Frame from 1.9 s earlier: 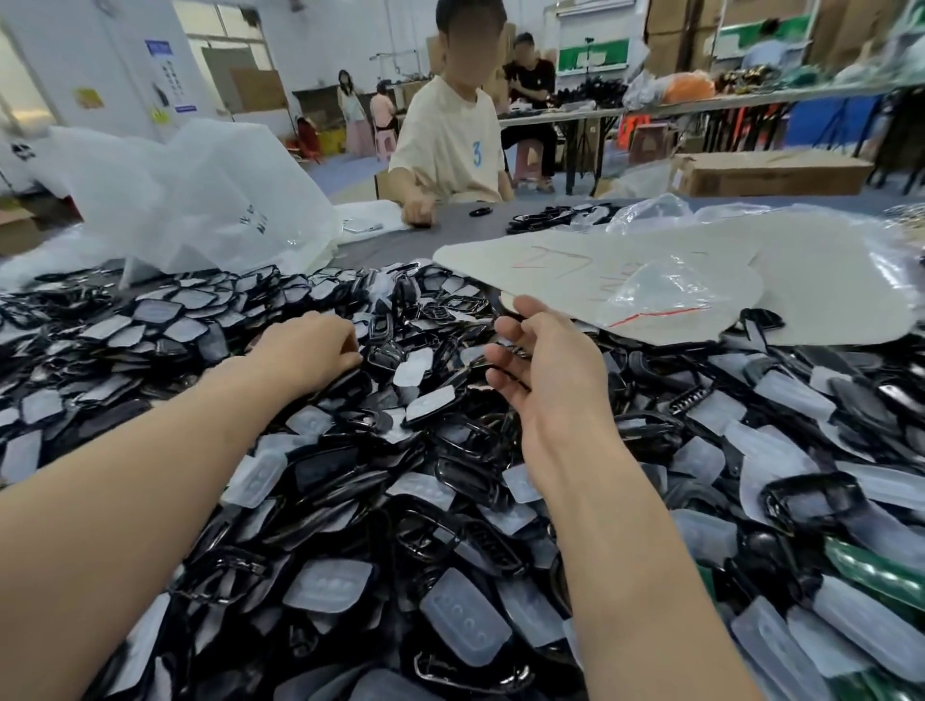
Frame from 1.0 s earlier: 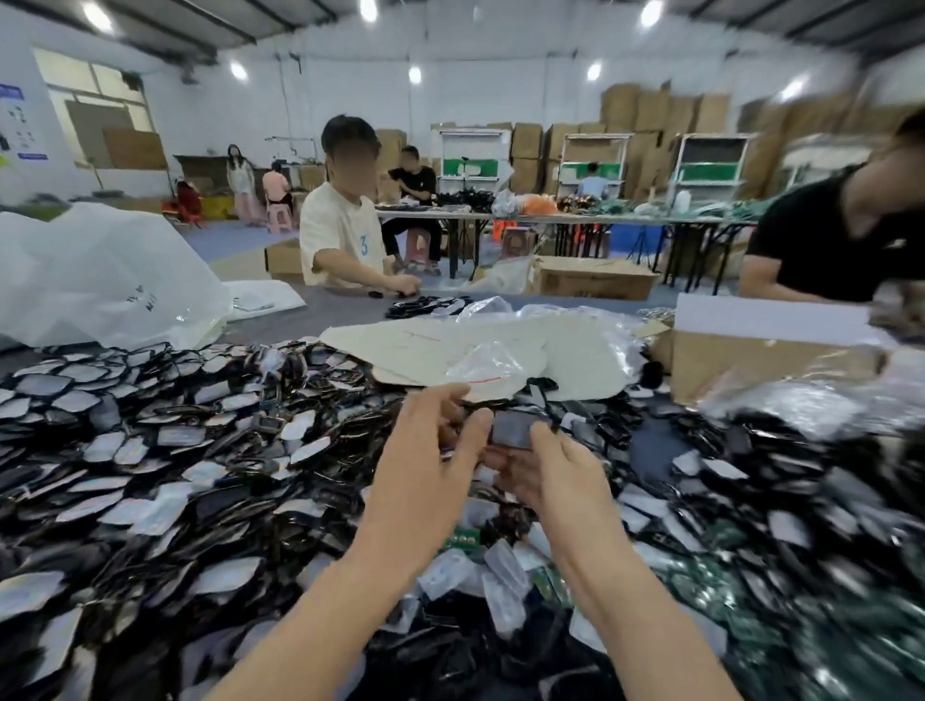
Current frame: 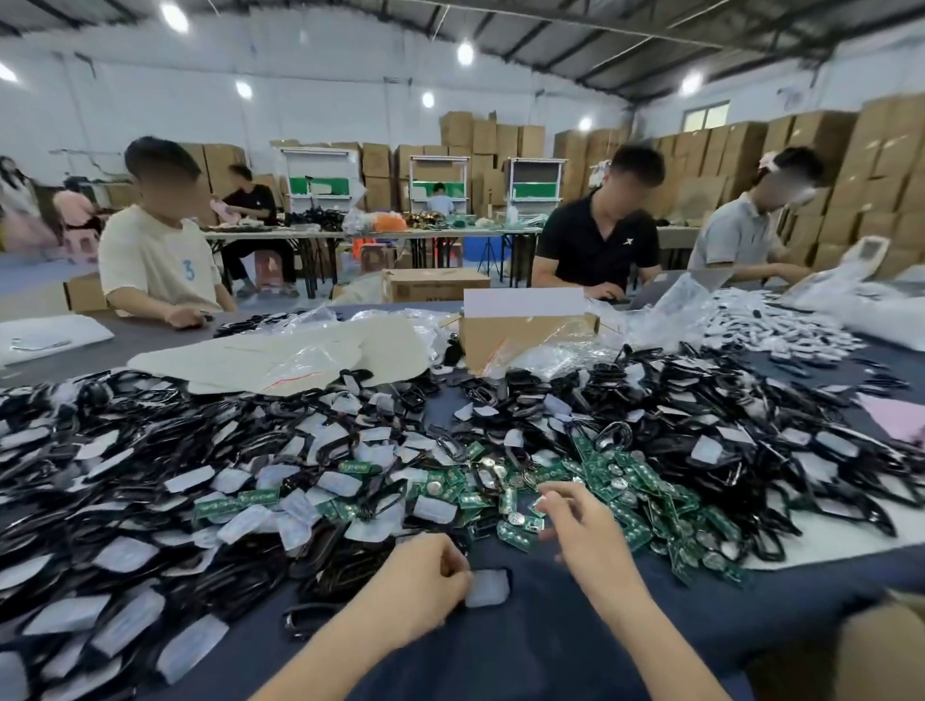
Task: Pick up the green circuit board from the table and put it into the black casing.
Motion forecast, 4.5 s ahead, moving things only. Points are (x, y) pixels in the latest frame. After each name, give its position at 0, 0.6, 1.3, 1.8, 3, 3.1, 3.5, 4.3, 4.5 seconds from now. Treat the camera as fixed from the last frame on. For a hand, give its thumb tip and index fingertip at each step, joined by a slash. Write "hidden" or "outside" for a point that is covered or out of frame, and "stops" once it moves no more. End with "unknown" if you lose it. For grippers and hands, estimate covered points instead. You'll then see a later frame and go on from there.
green circuit board: hidden hidden (408, 430) (387, 427) (373, 428) (373, 426) (363, 423) stops
left hand: (467, 570)/(467, 575) (482, 490)/(471, 471) (408, 438)/(415, 419) (390, 435)/(386, 423) (373, 424)/(366, 413) stops
right hand: (545, 489)/(533, 485) (553, 461)/(537, 451) (523, 444)/(530, 430) (526, 416)/(523, 415) (501, 454)/(481, 416) (508, 418)/(494, 391) (482, 382)/(484, 374) (462, 375)/(467, 383) (452, 339)/(439, 363)

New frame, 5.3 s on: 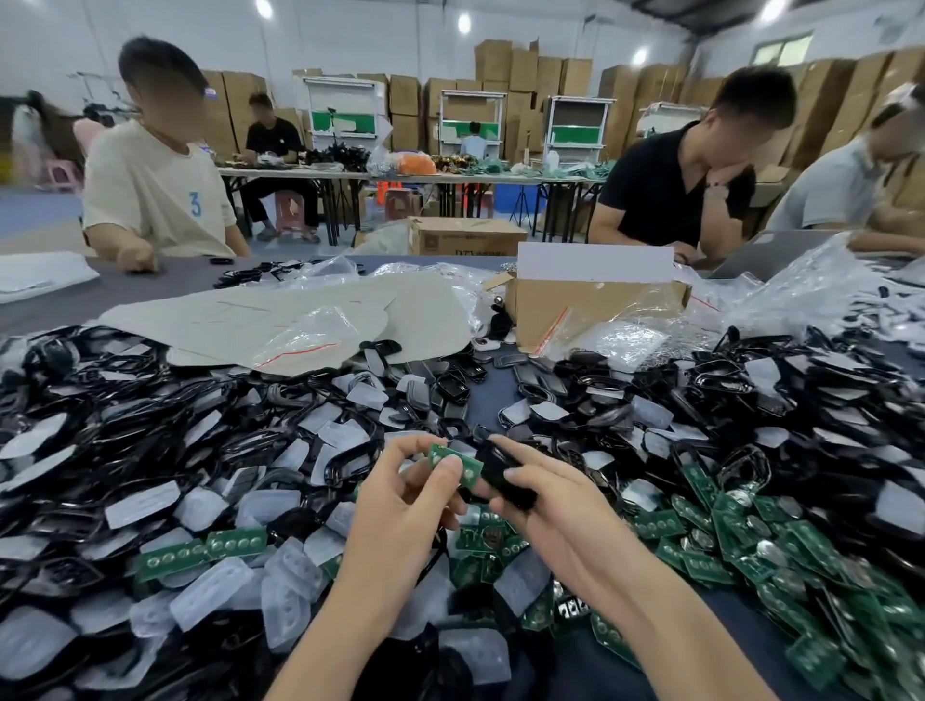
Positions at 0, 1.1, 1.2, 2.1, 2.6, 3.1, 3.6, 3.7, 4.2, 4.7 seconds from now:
black casing half with translucent button pad: outside outside outside outside outside (589, 692) (509, 476) (511, 479) (524, 476) (528, 473)
green circuit board: (455, 465) (463, 460) (464, 459) (468, 450) (419, 459) (435, 463) (474, 471) (473, 468) (465, 472) (446, 470)
plain black casing half: (504, 474) (475, 453) (475, 452) (464, 447) (414, 457) (439, 469) (472, 474) (472, 471) (458, 475) (449, 472)
left hand: (454, 462)/(449, 452) (463, 465)/(454, 456) (466, 465)/(458, 456) (465, 448)/(458, 434) (417, 435)/(424, 445) (457, 471)/(443, 424) (488, 487)/(480, 443) (486, 482)/(478, 438) (467, 478)/(476, 440) (461, 467)/(467, 476)
right hand: (499, 478)/(482, 443) (474, 479)/(461, 443) (475, 478)/(460, 441) (478, 462)/(459, 435) (569, 593)/(572, 601) (592, 683)/(606, 679) (508, 476)/(495, 466) (508, 476)/(507, 459) (520, 472)/(523, 455) (529, 467)/(534, 452)

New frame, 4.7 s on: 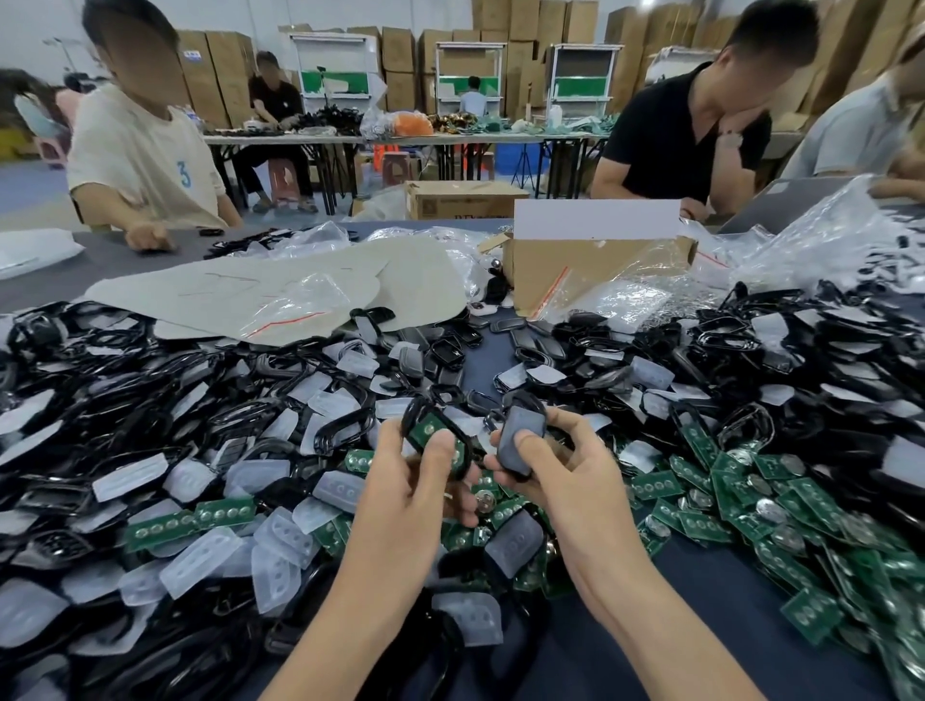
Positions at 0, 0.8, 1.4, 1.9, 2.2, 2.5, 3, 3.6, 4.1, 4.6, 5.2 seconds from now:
black casing half with translucent button pad: (520, 438) (498, 451) (492, 448) (487, 435) (491, 445) (504, 439) (508, 439) (501, 446) (483, 434) (491, 438) (487, 444)
green circuit board: (432, 437) (462, 441) (467, 440) hidden hidden hidden hidden hidden hidden hidden hidden
plain black casing half: (435, 438) (455, 447) (464, 435) (476, 433) (484, 446) (496, 444) (504, 444) (496, 451) (480, 440) (488, 444) (484, 451)
left hand: (447, 433)/(454, 442) (470, 453)/(463, 401) (476, 458)/(461, 393) (479, 458)/(480, 395) (486, 483)/(497, 396) (498, 473)/(499, 406) (482, 454)/(489, 420) (489, 456)/(501, 432) (458, 446)/(475, 424) (492, 452)/(495, 431) (491, 459)/(489, 421)
right hand: (520, 431)/(526, 416) (496, 448)/(508, 430) (483, 454)/(486, 407) (480, 458)/(479, 406) (481, 463)/(481, 408) (500, 438)/(491, 406) (524, 429)/(498, 412) (517, 430)/(514, 415) (493, 442)/(485, 397) (498, 447)/(478, 418) (499, 442)/(474, 421)

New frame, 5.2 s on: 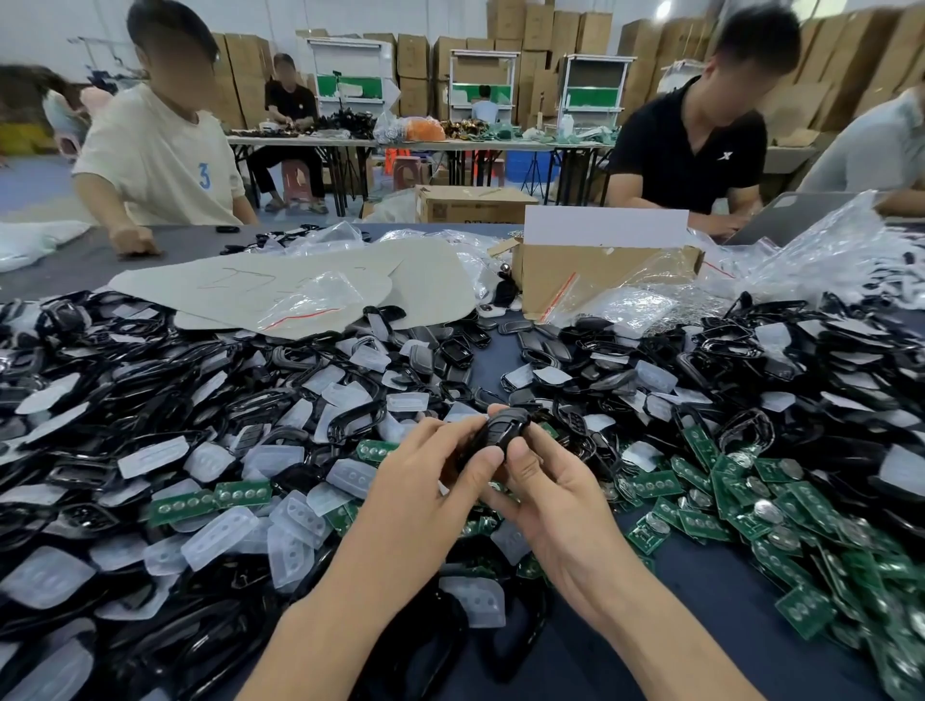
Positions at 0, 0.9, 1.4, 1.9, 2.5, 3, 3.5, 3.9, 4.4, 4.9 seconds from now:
black casing half with translucent button pad: (496, 435) (485, 448) (482, 449) (478, 466) (486, 460) (497, 452) (517, 447) (520, 439) (512, 438) (512, 443)
plain black casing half: (493, 441) (500, 464) (493, 463) (491, 478) (490, 467) (500, 460) (521, 453) (523, 444) (514, 445) (513, 451)
left hand: (499, 449)/(498, 414) (487, 464)/(501, 424) (484, 465)/(505, 431) (490, 481)/(486, 433) (505, 474)/(488, 442) (492, 467)/(496, 425) (519, 475)/(515, 421) (505, 462)/(515, 432) (509, 462)/(498, 446) (513, 465)/(505, 440)
right hand: (507, 433)/(484, 412) (514, 447)/(488, 454) (493, 475)/(467, 452) (503, 474)/(487, 433) (505, 453)/(485, 435) (515, 444)/(489, 427) (549, 422)/(505, 415) (542, 423)/(507, 408) (531, 429)/(514, 401) (532, 430)/(498, 418)

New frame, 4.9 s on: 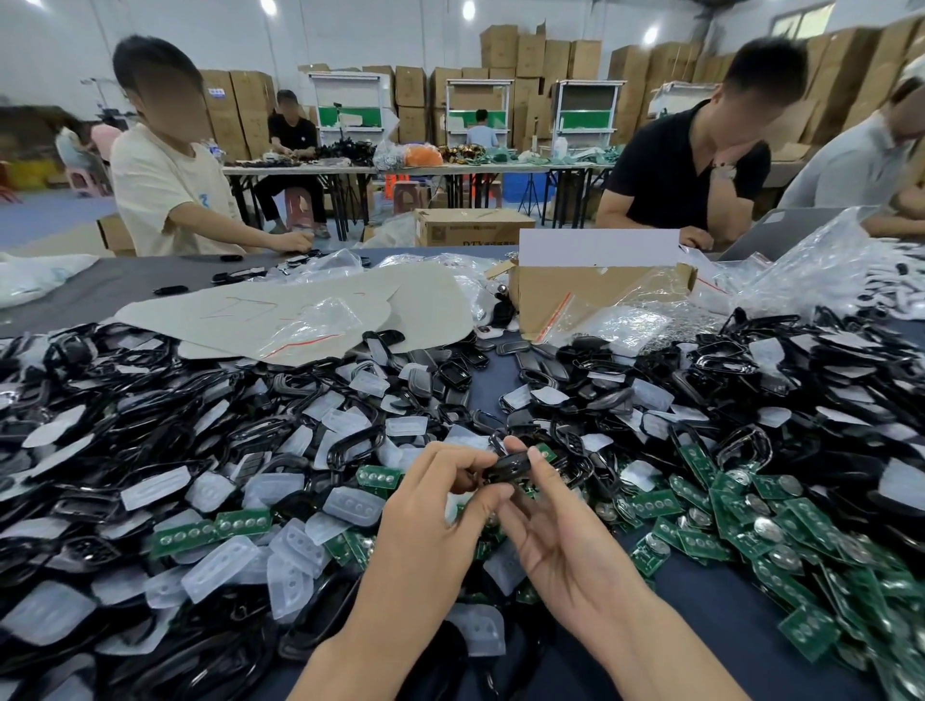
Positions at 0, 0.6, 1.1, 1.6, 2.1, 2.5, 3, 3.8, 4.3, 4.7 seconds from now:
black casing half with translucent button pad: (507, 467) (508, 467) (509, 456) (499, 459) (501, 465) (488, 455) (488, 475) (495, 468) stops
plain black casing half: (509, 474) (509, 473) (515, 460) (505, 462) (498, 472) (481, 465) (488, 485) (496, 476) stops
left hand: (509, 489)/(500, 464) (504, 489)/(495, 470) (499, 482)/(505, 441) (507, 480)/(503, 454) (511, 479)/(493, 461) (491, 477)/(485, 450) (495, 495)/(493, 465) (493, 484)/(506, 450) (486, 475)/(501, 452) (486, 473)/(507, 453)
right hand: (527, 454)/(494, 441) (527, 453)/(499, 434) (502, 473)/(523, 411) (508, 463)/(489, 433) (521, 457)/(479, 460) (500, 474)/(483, 447) (515, 472)/(485, 477) (524, 461)/(499, 436) (522, 463)/(492, 440) (512, 460)/(491, 444)

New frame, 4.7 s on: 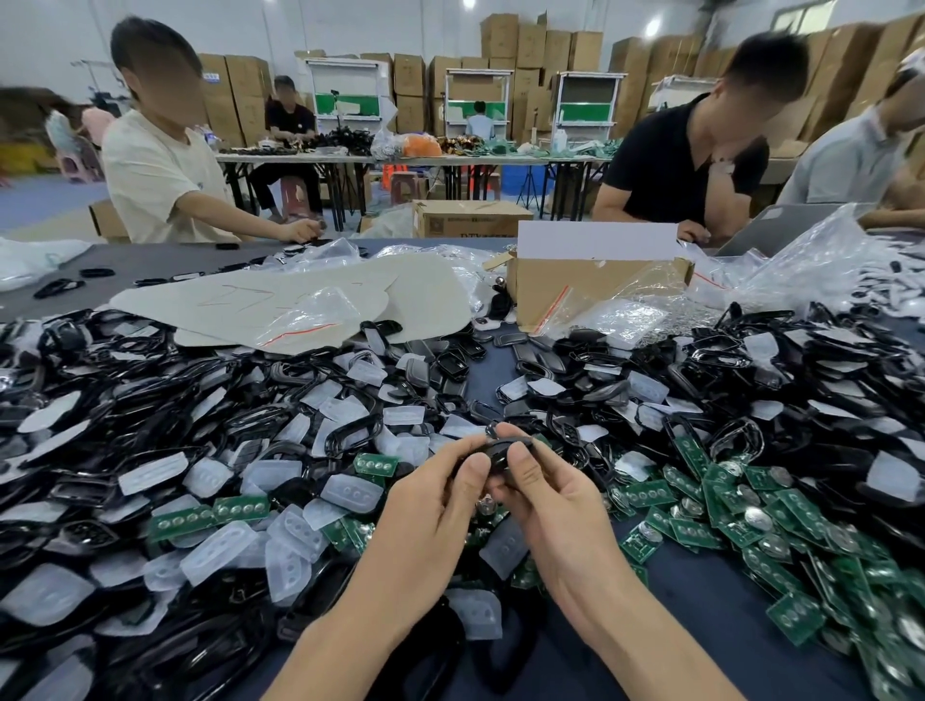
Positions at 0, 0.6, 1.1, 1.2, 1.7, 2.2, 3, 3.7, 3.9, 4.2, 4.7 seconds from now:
black casing half with translucent button pad: (496, 455) (492, 455) (490, 450) (486, 453) (511, 441) (490, 460) (493, 452) (495, 455) (493, 457) (500, 450) (490, 461)
plain black casing half: (497, 463) (492, 460) (490, 456) (486, 459) (511, 448) (491, 467) (493, 460) (495, 462) (493, 464) (500, 457) (490, 466)
left hand: (484, 460)/(504, 441) (471, 456)/(483, 430) (493, 458)/(496, 432) (493, 459)/(498, 437) (472, 437)/(485, 439) (457, 450)/(483, 468) (482, 448)/(486, 446) (479, 459)/(502, 431) (475, 459)/(501, 432) (496, 457)/(510, 433) (474, 464)/(494, 445)
right hand: (509, 448)/(488, 432) (517, 445)/(479, 442) (520, 438)/(483, 435) (519, 440)/(483, 435) (527, 434)/(508, 410) (484, 472)/(478, 424) (515, 448)/(495, 433) (513, 458)/(502, 438) (511, 459)/(498, 440) (508, 454)/(500, 436) (493, 473)/(487, 450)

